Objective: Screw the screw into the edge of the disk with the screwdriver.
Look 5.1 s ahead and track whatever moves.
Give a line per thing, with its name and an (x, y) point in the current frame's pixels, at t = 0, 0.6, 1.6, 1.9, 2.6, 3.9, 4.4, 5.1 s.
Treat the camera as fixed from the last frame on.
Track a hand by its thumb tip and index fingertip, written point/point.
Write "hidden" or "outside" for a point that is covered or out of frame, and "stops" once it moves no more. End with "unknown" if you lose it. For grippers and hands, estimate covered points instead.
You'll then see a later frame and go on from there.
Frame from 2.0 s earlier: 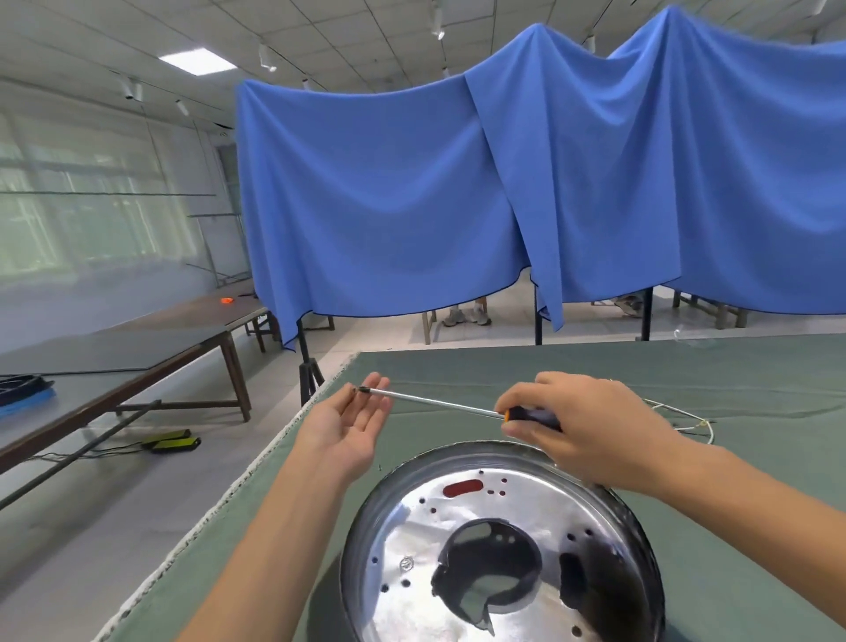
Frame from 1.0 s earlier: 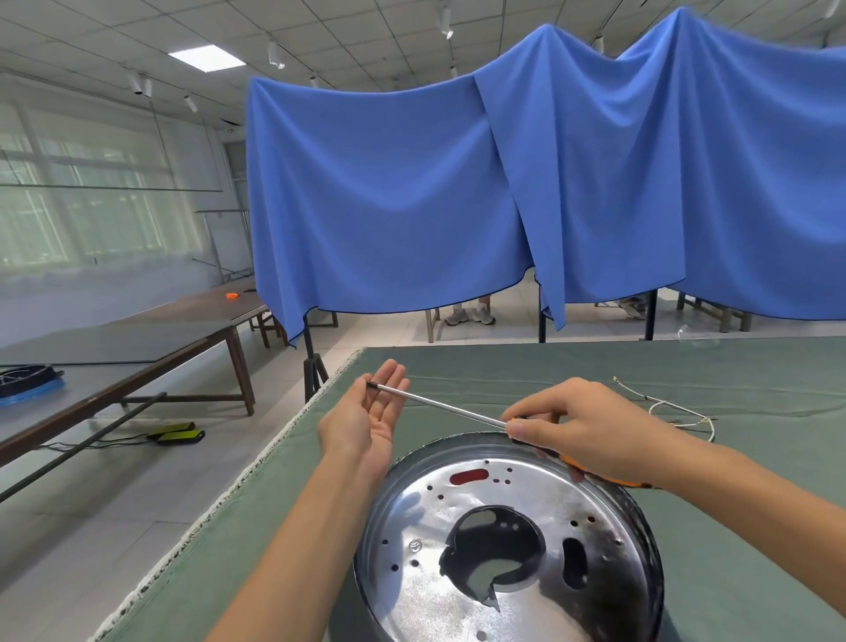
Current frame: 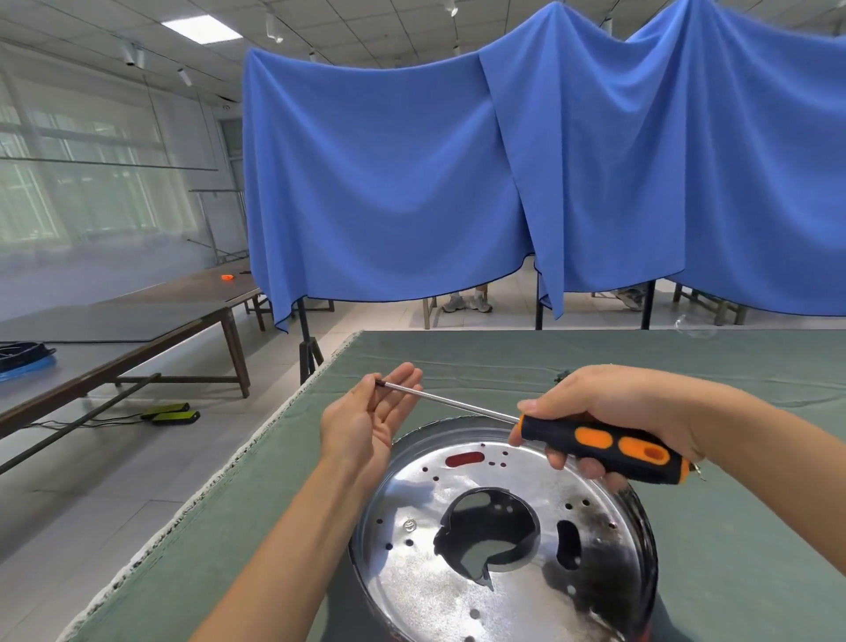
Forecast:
black and orange screwdriver: (531, 428) (518, 427) (519, 414) (537, 416) (532, 415) (508, 426) (471, 362) (432, 373)
small dark screw: (379, 383) (358, 383) (373, 370) (377, 365) (375, 364) (365, 345) (366, 353) (367, 365)
left hand: (375, 375)/(389, 374) (364, 374)/(380, 361) (380, 363)/(401, 352) (373, 360)/(390, 356) (367, 357)/(388, 359) (409, 353)/(439, 368) (413, 357)/(429, 364) (388, 477)/(376, 512)
right hand: (514, 413)/(528, 453) (495, 408)/(500, 431) (502, 389)/(503, 419) (514, 390)/(514, 416) (512, 388)/(512, 412) (498, 406)/(498, 432) (462, 381)/(461, 351) (423, 381)/(421, 377)

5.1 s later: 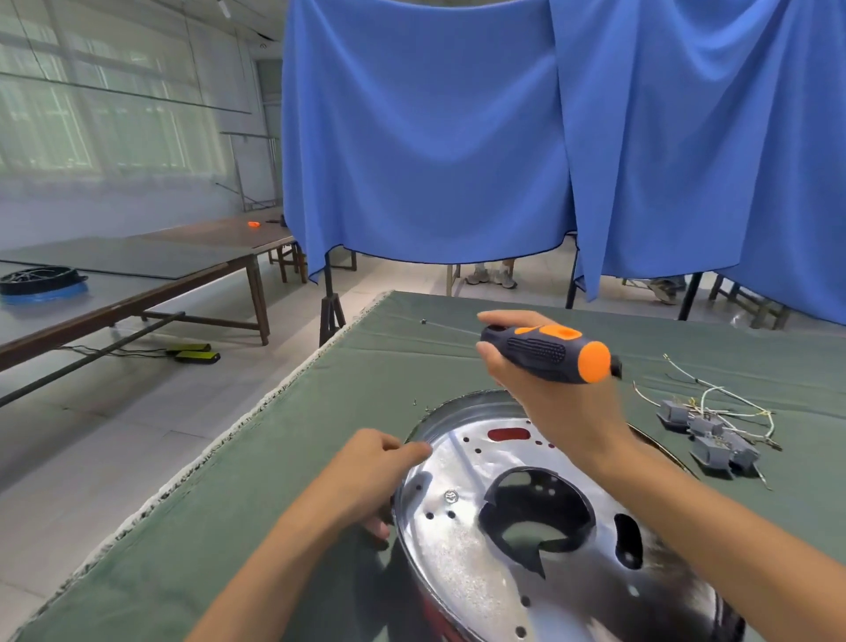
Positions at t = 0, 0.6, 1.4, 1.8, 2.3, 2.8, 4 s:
black and orange screwdriver: (496, 339) (478, 358) (482, 352) (545, 323) (516, 351) (496, 343) (461, 326)
small dark screw: (423, 322) (408, 345) (409, 351) (416, 400) (419, 502) (416, 502) (435, 512)
left hand: (427, 444)/(411, 477) (414, 439)/(405, 484) (418, 440)/(407, 485) (409, 433)/(417, 462) (411, 437)/(416, 468) (411, 437)/(416, 470) (440, 445)/(436, 461)
right hand: (484, 347)/(482, 341) (466, 369)/(464, 342) (466, 359)/(473, 342) (502, 314)/(541, 344) (508, 326)/(562, 345) (487, 317)/(529, 334) (434, 304)/(449, 300)

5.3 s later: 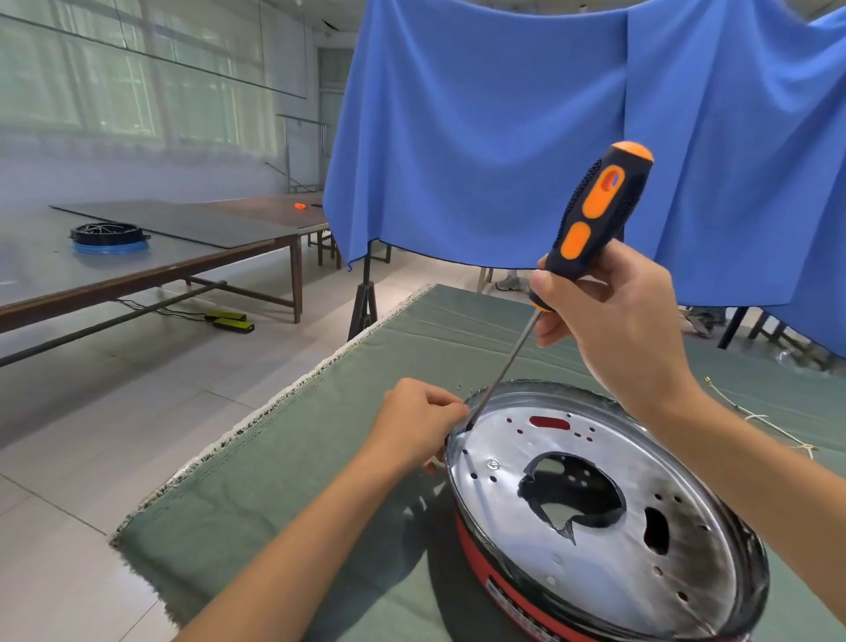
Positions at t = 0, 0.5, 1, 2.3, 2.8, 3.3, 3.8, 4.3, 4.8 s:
black and orange screwdriver: (545, 295) (588, 301) (602, 305) (586, 315) (590, 316) (595, 319) (592, 316) (587, 322) (586, 321)
small dark screw: (467, 432) (495, 440) (486, 439) (476, 447) stops
left hand: (458, 411)/(467, 423) (460, 398)/(453, 430) (454, 419)/(450, 441) (455, 420)/(448, 441) (456, 419)/(449, 440) (457, 417)/(448, 443) (455, 418)/(451, 441) (456, 420)/(454, 444) (464, 411)/(471, 403)
right hand: (536, 274)/(545, 281) (582, 275)/(590, 288) (603, 277)/(600, 290) (583, 289)/(583, 299) (590, 286)/(586, 298) (593, 287)/(589, 299) (591, 286)/(588, 297) (586, 294)/(582, 304) (585, 292)/(583, 302)

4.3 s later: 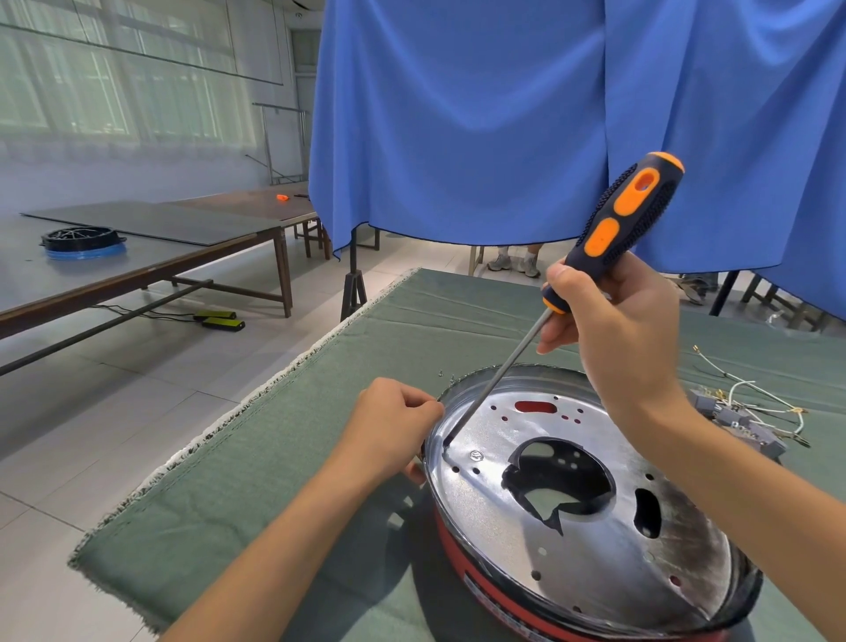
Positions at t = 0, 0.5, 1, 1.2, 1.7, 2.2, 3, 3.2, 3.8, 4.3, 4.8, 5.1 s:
black and orange screwdriver: (556, 298) (556, 297) (559, 295) (562, 295) (553, 297) (518, 291) (483, 277) (486, 276) (464, 274) (479, 275) (485, 283) (478, 280)
left hand: (432, 408)/(432, 434) (438, 399)/(446, 391) (442, 431)/(459, 427) (446, 431)/(456, 430) (444, 427)/(453, 432) (429, 420)/(454, 432) (470, 367)/(479, 376) (475, 370)/(480, 373) (463, 362)/(477, 364) (471, 359)/(485, 364) (480, 359)/(489, 375) (435, 391)/(485, 388)
right hand: (552, 267)/(551, 279) (552, 266)/(552, 276) (557, 264)/(556, 276) (558, 264)/(558, 276) (548, 267)/(554, 284) (500, 258)/(520, 268) (470, 247)/(474, 254) (451, 251)/(488, 252) (443, 252)/(447, 245) (446, 240)/(466, 242) (431, 241)/(492, 230) (447, 238)/(449, 226)

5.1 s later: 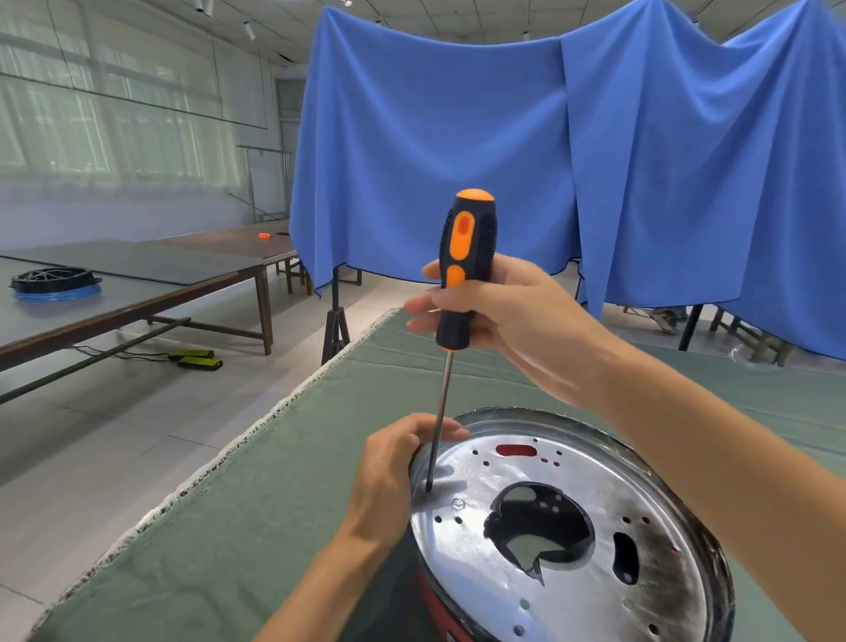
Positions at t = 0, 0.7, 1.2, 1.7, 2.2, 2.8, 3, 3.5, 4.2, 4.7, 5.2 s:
left hand: (416, 441)/(464, 436) (414, 470)/(439, 435) (416, 466)/(441, 438) (414, 470)/(439, 442) (426, 470)/(445, 434) (415, 473)/(441, 438) (416, 474)/(441, 440) (413, 473)/(438, 438) (414, 473)/(436, 439) (423, 474)/(445, 440) (413, 495)/(460, 469)
right hand: (423, 298)/(425, 286) (423, 261)/(445, 262) (429, 254)/(449, 253) (437, 244)/(458, 228) (418, 239)/(442, 247) (427, 258)/(448, 261) (409, 263)/(443, 251) (435, 274)/(458, 251) (408, 267)/(434, 247) (413, 260)/(455, 220) (421, 254)/(452, 250)

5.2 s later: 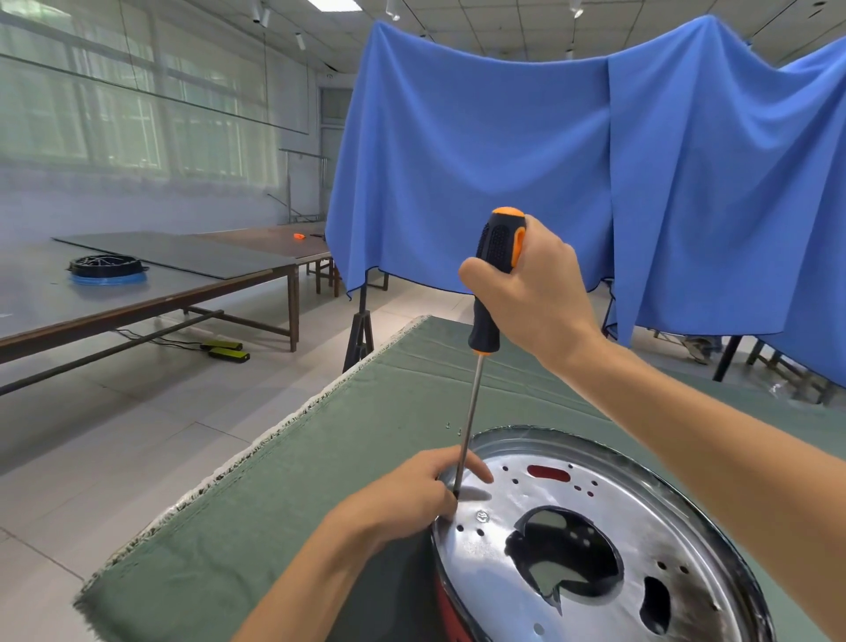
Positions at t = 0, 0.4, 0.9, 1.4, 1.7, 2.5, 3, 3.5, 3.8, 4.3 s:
black and orange screwdriver: (484, 342) (522, 322) (566, 301) (570, 368) (572, 373) (596, 372) (593, 378) (589, 381) (593, 383) (610, 383)
small dark screw: hidden hidden hidden hidden hidden (429, 390) (439, 389) (439, 392) (441, 395) (458, 406)
left hand: (439, 501)/(488, 480) (438, 500)/(483, 483) (483, 443)/(490, 401) (465, 420)/(472, 420) (472, 435)/(473, 437) (423, 381)/(433, 394) (437, 382)/(445, 399) (435, 382)/(440, 399) (434, 384)/(442, 403) (453, 392)/(460, 414)
right hand: (470, 266)/(500, 263) (523, 223)/(555, 221) (584, 246)/(629, 242) (586, 383)/(608, 352) (591, 382)/(615, 357) (646, 362)/(654, 361) (640, 366)/(642, 367) (630, 368)/(642, 370) (633, 366)/(647, 369) (621, 367)/(637, 372)

